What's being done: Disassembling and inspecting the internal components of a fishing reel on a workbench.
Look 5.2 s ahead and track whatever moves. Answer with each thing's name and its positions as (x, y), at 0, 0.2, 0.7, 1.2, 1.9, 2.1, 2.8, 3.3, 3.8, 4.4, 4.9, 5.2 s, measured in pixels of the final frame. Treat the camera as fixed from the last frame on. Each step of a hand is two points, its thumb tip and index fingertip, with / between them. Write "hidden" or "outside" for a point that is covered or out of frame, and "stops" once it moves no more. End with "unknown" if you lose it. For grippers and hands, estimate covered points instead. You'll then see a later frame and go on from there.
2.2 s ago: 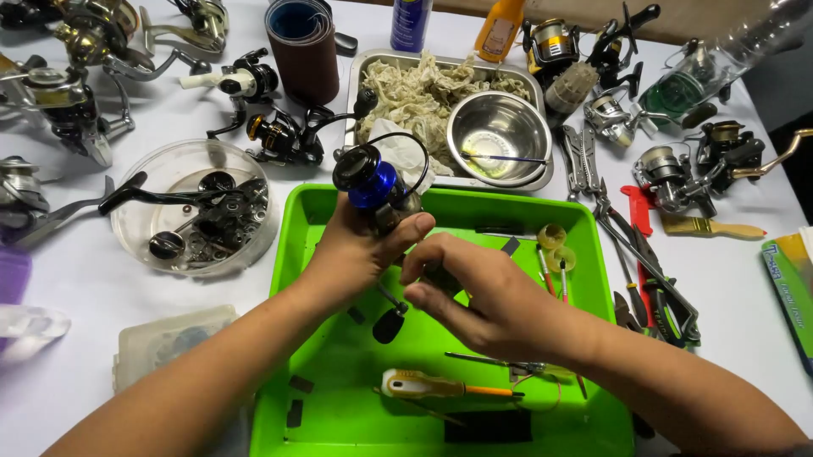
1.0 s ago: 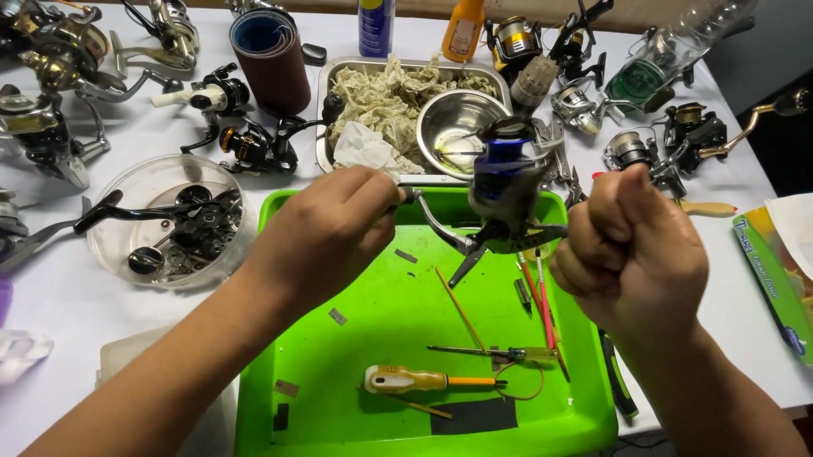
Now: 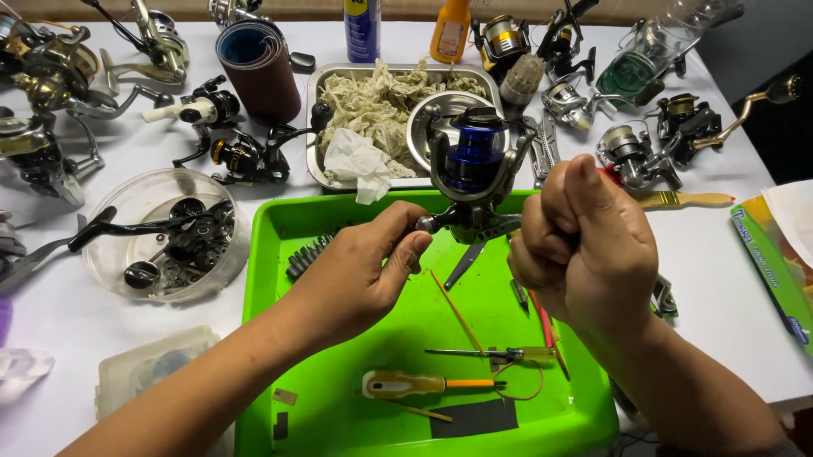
spinning fishing reel with blue spool: (475, 184) (477, 180) (449, 190) (434, 184) (434, 186) (434, 182) (429, 175) (433, 181) (427, 178) (433, 187) stops
left hand: (425, 242)/(424, 234) (417, 239)/(426, 221) (413, 245)/(415, 222) (401, 239)/(405, 214) (404, 241)/(409, 216) (407, 241)/(410, 213) (404, 235)/(405, 207) (410, 251)/(414, 215) (410, 245)/(410, 213) (412, 253)/(410, 227) (413, 254)/(414, 227) (411, 247)/(413, 219)
right hand: (589, 164)/(569, 226) (614, 169)/(576, 235) (490, 254)/(443, 241) (464, 204)/(458, 203) (466, 211)/(464, 200) (473, 202)/(468, 190) (468, 211)/(476, 190) (466, 198)/(465, 186) (474, 201)/(466, 187) (468, 203)/(470, 194) (467, 205)/(471, 178) (468, 201)/(471, 195)

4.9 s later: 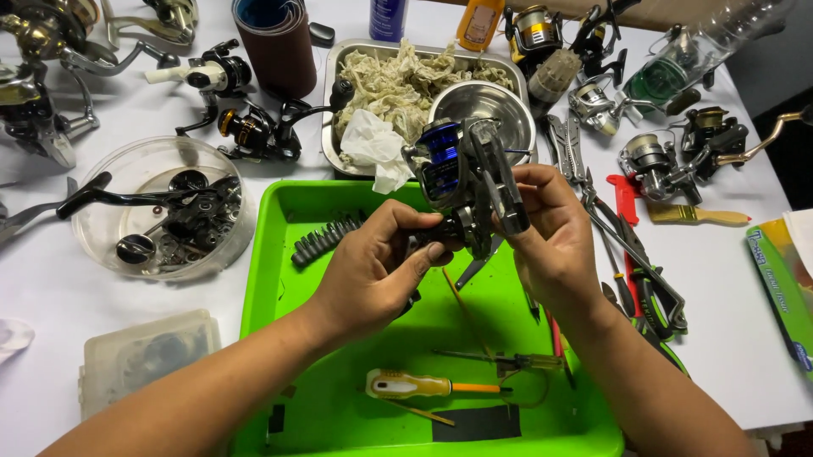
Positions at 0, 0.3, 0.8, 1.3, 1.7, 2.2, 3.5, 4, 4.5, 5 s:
spinning fishing reel with blue spool: (465, 184) (464, 181) (468, 191) (496, 232) (508, 228) (509, 232) (497, 236) (498, 231) (453, 243) (435, 211)
left hand: (434, 253)/(437, 224) (433, 245)/(436, 216) (429, 251)/(434, 221) (443, 268)/(445, 255) (442, 261)/(433, 244) (435, 262)/(443, 236) (444, 271)/(438, 256) (452, 266)/(449, 249) (476, 275)/(434, 186) (449, 230)/(439, 173)
right hand: (497, 206)/(502, 178) (496, 202)/(498, 195) (504, 196)/(498, 202) (506, 262)/(479, 172) (481, 236)/(490, 174) (484, 238)/(493, 180) (470, 249)/(470, 190) (495, 230)/(479, 174) (517, 257)/(445, 168) (481, 228)/(477, 151)

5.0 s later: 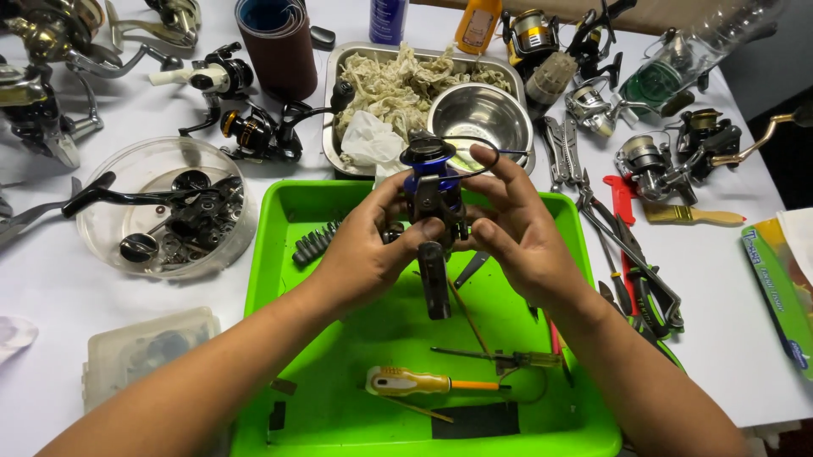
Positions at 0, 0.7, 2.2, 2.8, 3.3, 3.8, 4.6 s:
left hand: (448, 228)/(439, 173) (435, 213)/(433, 171) (424, 234)/(437, 207) (415, 223)/(437, 223) (417, 231)/(437, 229) (434, 238)/(448, 213) (419, 229)/(430, 214)
right hand: (480, 226)/(476, 150) (460, 235)/(458, 189) (464, 235)/(469, 208) (475, 237)/(469, 204) (463, 243)/(467, 211) (467, 237)/(475, 217) (465, 233)/(469, 203)

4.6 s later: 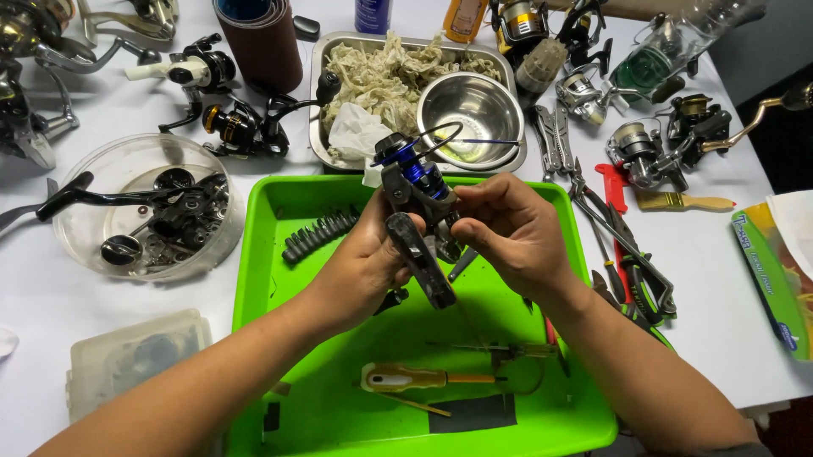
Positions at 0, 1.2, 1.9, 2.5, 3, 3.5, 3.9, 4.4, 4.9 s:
spinning fishing reel with blue spool: (418, 203) (418, 194) (423, 202) (420, 197) (488, 211) (539, 213) (564, 195) (541, 230) (646, 158)
left hand: (411, 223)/(422, 207) (421, 233)/(411, 186) (445, 246)/(406, 159) (440, 235)/(404, 163) (456, 286)/(448, 211) (484, 287)/(498, 267) (462, 338)/(482, 315) (439, 220)/(447, 202) (386, 218)/(390, 208)
right hand: (459, 226)/(462, 195) (462, 214)/(454, 196) (468, 217)/(465, 204) (479, 301)/(453, 277) (603, 189)/(585, 250) (646, 204)/(621, 265) (714, 215)/(662, 277) (679, 247)/(640, 306) outside/(779, 269)

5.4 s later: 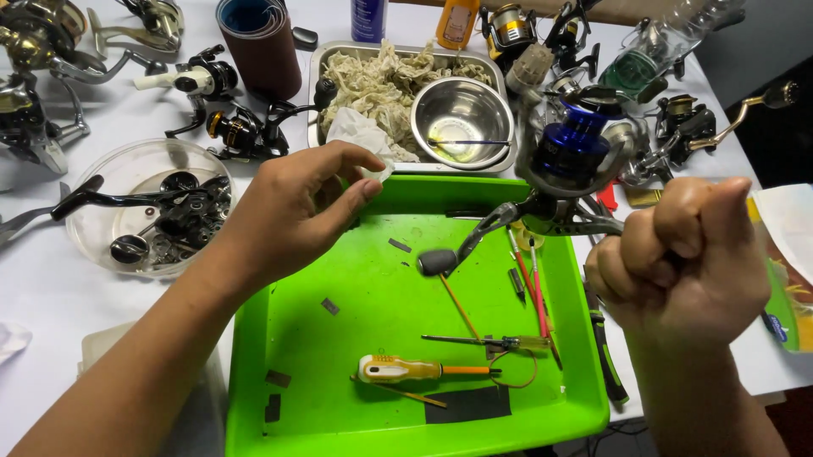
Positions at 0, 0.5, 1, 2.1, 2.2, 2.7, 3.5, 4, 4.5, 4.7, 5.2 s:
spinning fishing reel with blue spool: (565, 175) (499, 194) (540, 176) (574, 175) (546, 189) (577, 178) (538, 185) (502, 210) (515, 210) (550, 186) (497, 220)
left hand: (374, 192)/(378, 174) (442, 260)/(451, 228) (425, 291)/(433, 277) (442, 293)/(441, 277) (464, 269)/(463, 253) (404, 273)/(394, 262) (354, 165)/(370, 173) (406, 202)/(408, 193) (421, 220)/(419, 203) (390, 222)/(389, 231) (337, 139)/(375, 114)
right hand: (746, 185)/(684, 252) (587, 195)/(572, 245) (689, 181)/(650, 250) (721, 224)/(694, 265) (656, 211)/(625, 270) (706, 249)/(699, 287) (699, 211)/(658, 271) (618, 205)/(599, 266) (611, 210)/(598, 270) (705, 216)/(667, 274) (639, 240)/(614, 299)

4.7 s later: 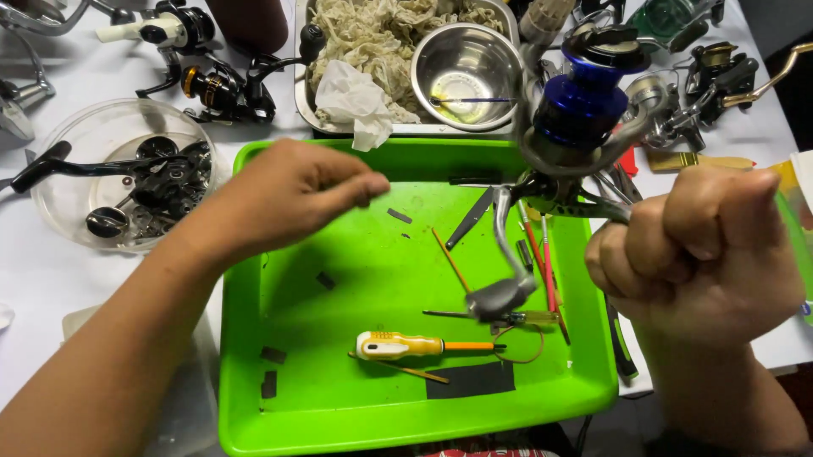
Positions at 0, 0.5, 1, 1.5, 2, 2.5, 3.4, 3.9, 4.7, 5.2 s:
spinning fishing reel with blue spool: (569, 146) (505, 188) (452, 212) (439, 223) (444, 221) (454, 202) (443, 200) (441, 201) (439, 203) (433, 205)
left hand: (384, 190)/(384, 199) (315, 91)/(364, 63) (362, 151)/(434, 111) (431, 226)/(443, 137) (415, 236)/(417, 93) (440, 243)/(436, 112) (441, 223)/(425, 137) (434, 228)/(424, 135) (432, 223)/(429, 130) (446, 239)/(430, 149)
right hand: (766, 182)/(704, 251) (678, 212)/(638, 279) (607, 229)/(591, 289) (565, 244)/(563, 299) (587, 238)/(577, 296) (590, 207)/(585, 272) (559, 232)/(559, 282) (565, 214)/(564, 266) (560, 240)/(557, 287) (551, 244)/(550, 290)

